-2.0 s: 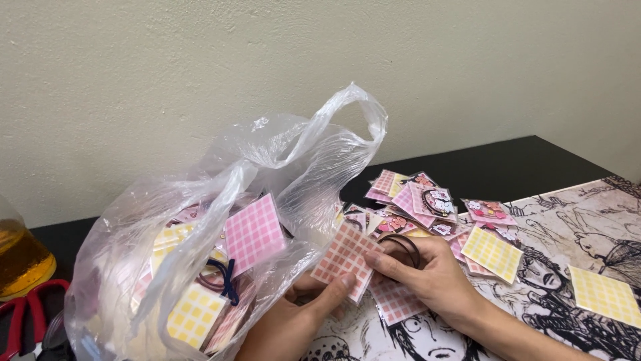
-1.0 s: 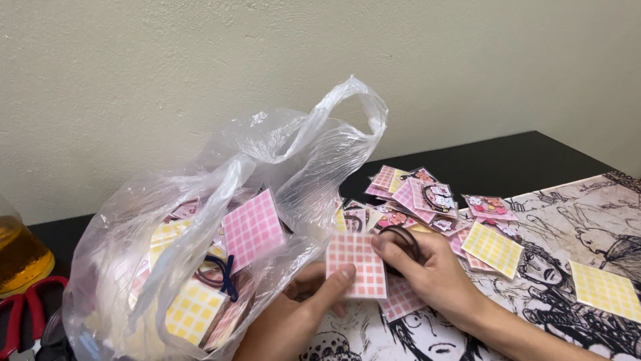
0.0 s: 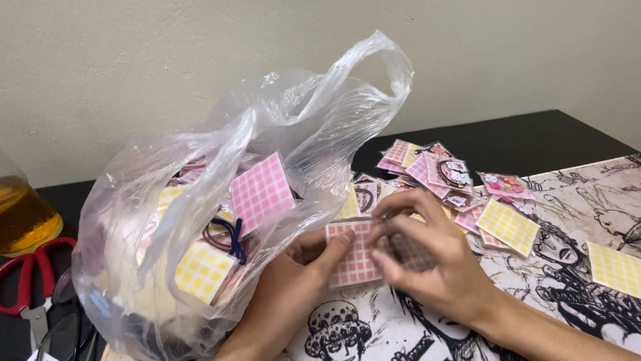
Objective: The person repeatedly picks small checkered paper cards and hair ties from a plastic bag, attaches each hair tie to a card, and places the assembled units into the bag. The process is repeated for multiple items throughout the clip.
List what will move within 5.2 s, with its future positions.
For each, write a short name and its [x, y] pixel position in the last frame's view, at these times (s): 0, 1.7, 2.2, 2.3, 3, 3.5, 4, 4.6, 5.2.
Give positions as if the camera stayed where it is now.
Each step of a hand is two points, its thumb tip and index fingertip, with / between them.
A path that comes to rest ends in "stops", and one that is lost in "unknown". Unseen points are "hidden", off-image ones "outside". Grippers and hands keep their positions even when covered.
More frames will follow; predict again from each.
orange checkered card packet: [356, 254] [423, 148] [267, 195] [207, 248] stops
dark brown hair tie: [403, 249] [417, 143] [230, 209] [190, 292] stops
orange checkered card packet: [409, 272] [409, 272] [409, 272] [409, 272] [409, 272] [396, 265] [394, 264] [405, 278] [389, 254]
right hand: [379, 253]/[375, 244] [458, 49]/[428, 110] [209, 145]/[256, 188] [213, 153]/[198, 162] [396, 249]/[394, 238] [384, 293]/[363, 248] [391, 286]/[374, 252] [404, 239]/[397, 247] [399, 249]/[392, 236]

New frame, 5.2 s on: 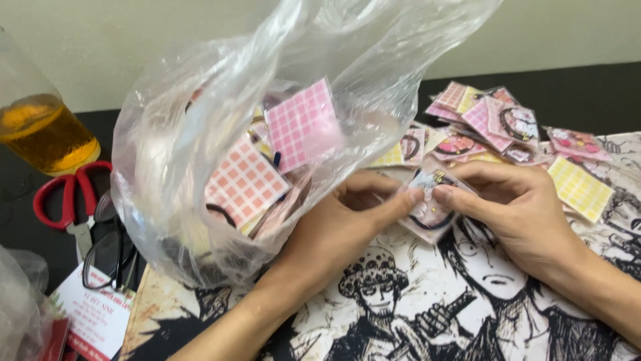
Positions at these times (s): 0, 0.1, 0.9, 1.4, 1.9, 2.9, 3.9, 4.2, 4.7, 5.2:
orange checkered card packet: [433, 201] [440, 206] [426, 177] [411, 183] [402, 187] [409, 199] [412, 204] stops
left hand: [417, 193]/[414, 198] [426, 212]/[415, 209] [384, 161]/[395, 183] [413, 194]/[415, 200] [416, 198]/[421, 217] [422, 204]/[428, 212] [423, 207]/[419, 233] [425, 207]/[423, 233] stops
right hand: [440, 199]/[432, 184] [441, 198]/[435, 185] [449, 192]/[442, 157] [468, 173]/[443, 165] [424, 208]/[418, 168] [428, 205]/[414, 180] [431, 208]/[420, 183] [431, 207]/[427, 176] [434, 205]/[432, 178] [439, 199]/[437, 187]

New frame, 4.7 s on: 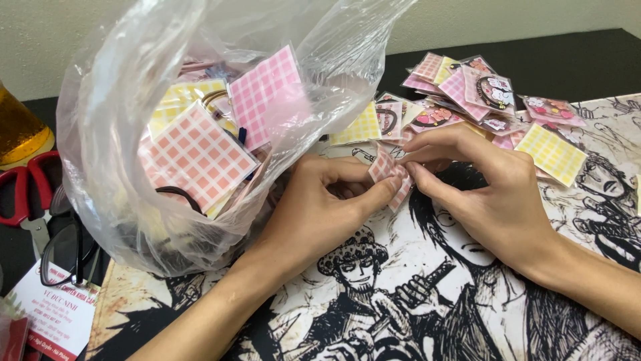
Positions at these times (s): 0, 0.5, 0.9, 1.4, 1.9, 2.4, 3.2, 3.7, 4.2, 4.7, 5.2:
orange checkered card packet: [391, 176] [393, 175] [394, 173] [400, 171] [401, 165] [400, 157] [399, 161] [399, 163] [398, 164] [394, 167] [386, 165]
navy blue hair tie: hidden hidden hidden hidden hidden hidden hidden hidden [439, 142] [468, 143] [450, 142]
left hand: [400, 178]/[404, 200] [397, 180]/[401, 201] [398, 180]/[399, 203] [403, 180]/[392, 209] [398, 178]/[399, 192] [395, 172]/[374, 209] [393, 175]/[395, 179] [393, 176]/[398, 168] [387, 181]/[392, 148] [387, 179]/[386, 140] [381, 175]/[377, 136]
right hand: [410, 175]/[407, 146] [415, 168]/[412, 156] [422, 168]/[414, 163] [428, 156]/[412, 152] [437, 144]/[417, 147] [443, 139]/[427, 137] [451, 135]/[419, 146] [439, 144]/[403, 154] [443, 131]/[439, 142] [471, 115]/[446, 129] [419, 147]/[405, 151]

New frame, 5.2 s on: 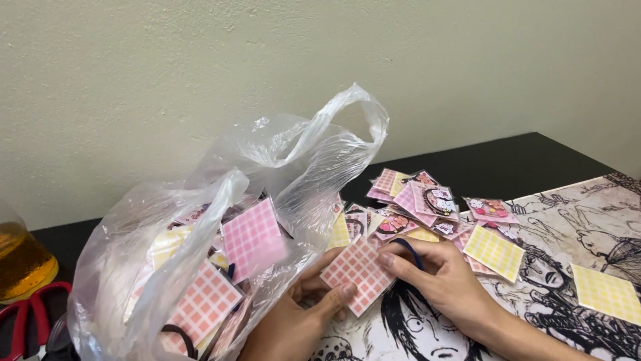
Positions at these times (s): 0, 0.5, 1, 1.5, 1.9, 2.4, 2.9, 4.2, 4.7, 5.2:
orange checkered card packet: [358, 276] [358, 276] [356, 276] [356, 313] [376, 301] [370, 289] [365, 283] [284, 182] [240, 225] [240, 225]
navy blue hair tie: [407, 253] [406, 256] [405, 259] [402, 281] [411, 256] [430, 243] [374, 298] [292, 207] [202, 302] [202, 302]
left hand: [353, 288]/[348, 249] [355, 285]/[352, 248] [354, 286]/[350, 249] [364, 288]/[368, 284] [360, 282]/[364, 286] [348, 270]/[360, 274] [365, 279]/[372, 273] unknown
right hand: [383, 258]/[372, 261] [381, 264]/[374, 266] [381, 267]/[376, 273] [369, 299]/[365, 304] [383, 267]/[376, 271] [402, 248]/[392, 257] [378, 283]/[360, 280] [273, 160]/[255, 177] [361, 255]/[348, 242] [356, 294]/[336, 267]

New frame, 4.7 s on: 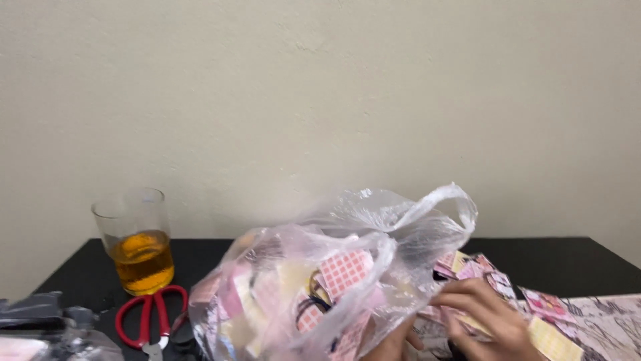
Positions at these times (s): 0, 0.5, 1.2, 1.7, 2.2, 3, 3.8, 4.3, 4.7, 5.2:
yellow checkered card packet: hidden hidden [416, 302] [439, 324] [427, 334] [429, 345] [427, 346] [425, 347] [428, 351] [434, 344]
left hand: [408, 321]/[418, 336] [408, 315]/[422, 350] [412, 316]/[430, 344] [432, 340]/[429, 318] [428, 346]/[435, 346] outside/[441, 344] [435, 355]/[434, 340] [432, 347]/[433, 342] [434, 350]/[437, 351] [435, 350]/[438, 353]
right hand: [445, 315]/[433, 302] [426, 353]/[407, 324] [440, 342]/[422, 314] [462, 336]/[443, 315] [451, 334]/[434, 303] [436, 344]/[423, 327] [438, 338]/[425, 327] [438, 341]/[427, 326] [440, 338]/[428, 330] [444, 335]/[435, 318]

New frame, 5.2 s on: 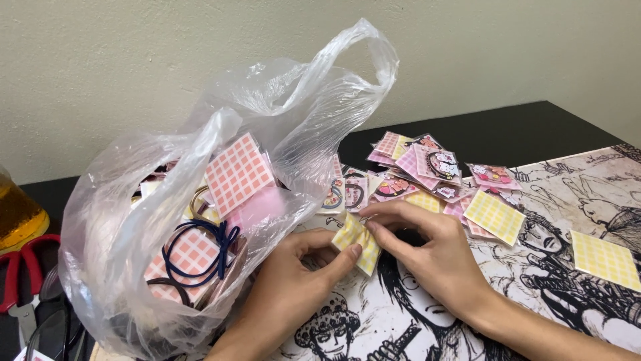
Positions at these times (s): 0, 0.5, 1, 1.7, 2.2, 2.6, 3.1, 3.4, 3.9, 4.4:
yellow checkered card packet: [358, 243] [361, 236] [362, 233] [359, 221] stops
left hand: [360, 248]/[366, 250] [358, 245]/[365, 257] [354, 241]/[359, 267] [346, 233]/[357, 243] [346, 234]/[357, 237] [345, 232]/[353, 257] [345, 228]/[353, 260] [344, 232]/[349, 260] stops
right hand: [370, 230]/[360, 214] [376, 225]/[369, 213] [391, 209]/[382, 204] [395, 205]/[370, 206] [382, 216]/[369, 215] [419, 180]/[408, 187] [418, 178]/[396, 182] [399, 200]/[384, 203] [385, 210]/[377, 220] [382, 215]/[377, 222]

